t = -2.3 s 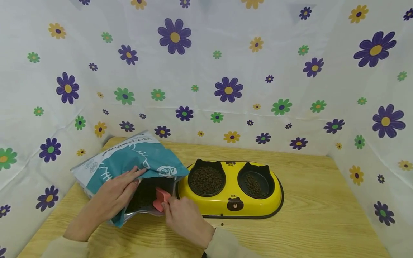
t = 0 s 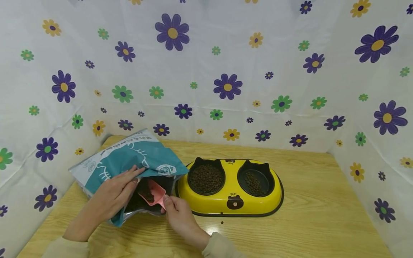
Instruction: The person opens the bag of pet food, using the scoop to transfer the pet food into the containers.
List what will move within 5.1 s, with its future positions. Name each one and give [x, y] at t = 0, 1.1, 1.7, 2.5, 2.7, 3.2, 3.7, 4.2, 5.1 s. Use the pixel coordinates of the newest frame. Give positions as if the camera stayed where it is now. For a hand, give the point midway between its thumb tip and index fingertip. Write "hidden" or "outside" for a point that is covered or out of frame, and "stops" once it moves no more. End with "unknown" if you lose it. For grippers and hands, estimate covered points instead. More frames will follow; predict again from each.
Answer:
pink plastic scoop: [154, 193] [178, 189] [217, 179] [259, 178] [263, 178] [264, 177] [265, 180] [266, 178] [266, 176]
right hand: [159, 200] [189, 194] [223, 187] [259, 186] [262, 186] stops

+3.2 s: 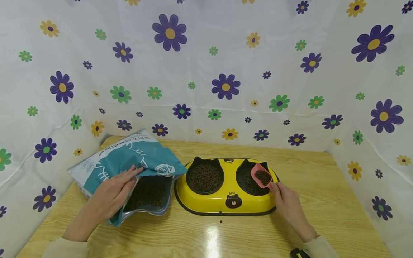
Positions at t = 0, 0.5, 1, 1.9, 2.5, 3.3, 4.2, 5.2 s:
pink plastic scoop: [262, 176] [263, 179] [264, 177] [264, 175] [251, 178] [192, 202] [166, 199] [159, 193]
right hand: [261, 185] [261, 189] [260, 188] [262, 187] [248, 187] [200, 207] [168, 206] [161, 202]

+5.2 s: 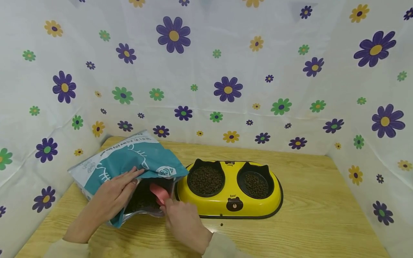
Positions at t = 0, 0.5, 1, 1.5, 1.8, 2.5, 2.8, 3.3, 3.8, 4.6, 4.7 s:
pink plastic scoop: [160, 195] [159, 199] [155, 202] [154, 200] [153, 201] [154, 201] [149, 200] [152, 196] [158, 198] [215, 179] [223, 177]
right hand: [162, 204] [160, 206] [157, 204] [159, 204] [160, 206] [154, 204] [152, 203] [161, 202] [169, 204] [218, 189] [225, 187]

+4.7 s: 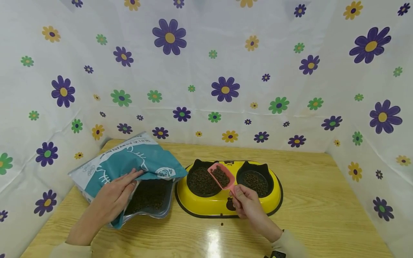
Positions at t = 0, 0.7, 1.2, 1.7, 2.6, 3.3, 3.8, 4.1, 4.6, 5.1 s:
pink plastic scoop: [222, 177] [262, 180] [266, 179] [265, 179] [265, 178] [259, 181] [233, 195] [213, 201] [182, 204] [165, 198]
right hand: [225, 187] [260, 187] [262, 185] [260, 187] [263, 189] [255, 189] [236, 200] [219, 207] [190, 208] [169, 206]

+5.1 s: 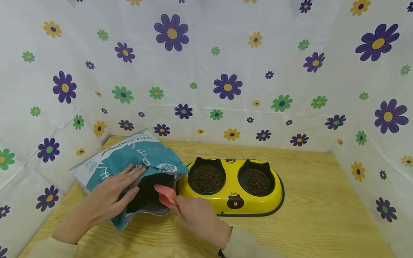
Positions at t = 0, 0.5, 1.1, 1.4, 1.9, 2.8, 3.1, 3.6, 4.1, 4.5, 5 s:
pink plastic scoop: [166, 196] [165, 180] [162, 185] [163, 192] [157, 196] [158, 194] [160, 192] [184, 194] [212, 194] [232, 188] [261, 180]
right hand: [170, 203] [167, 185] [162, 194] [161, 197] [157, 198] [166, 199] [170, 198] [193, 198] [216, 199] [234, 194] [257, 186]

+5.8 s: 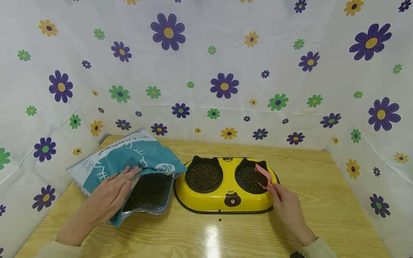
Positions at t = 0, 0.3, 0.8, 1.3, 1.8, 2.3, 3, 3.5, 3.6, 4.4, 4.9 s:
pink plastic scoop: [264, 177] [259, 178] [265, 173] [254, 179] [229, 190] [205, 200] [178, 197] [161, 184] [160, 180] [158, 188] [157, 195]
right hand: [258, 184] [254, 187] [262, 184] [250, 185] [231, 196] [209, 204] [184, 201] [168, 191] [168, 189] [162, 195] [159, 195]

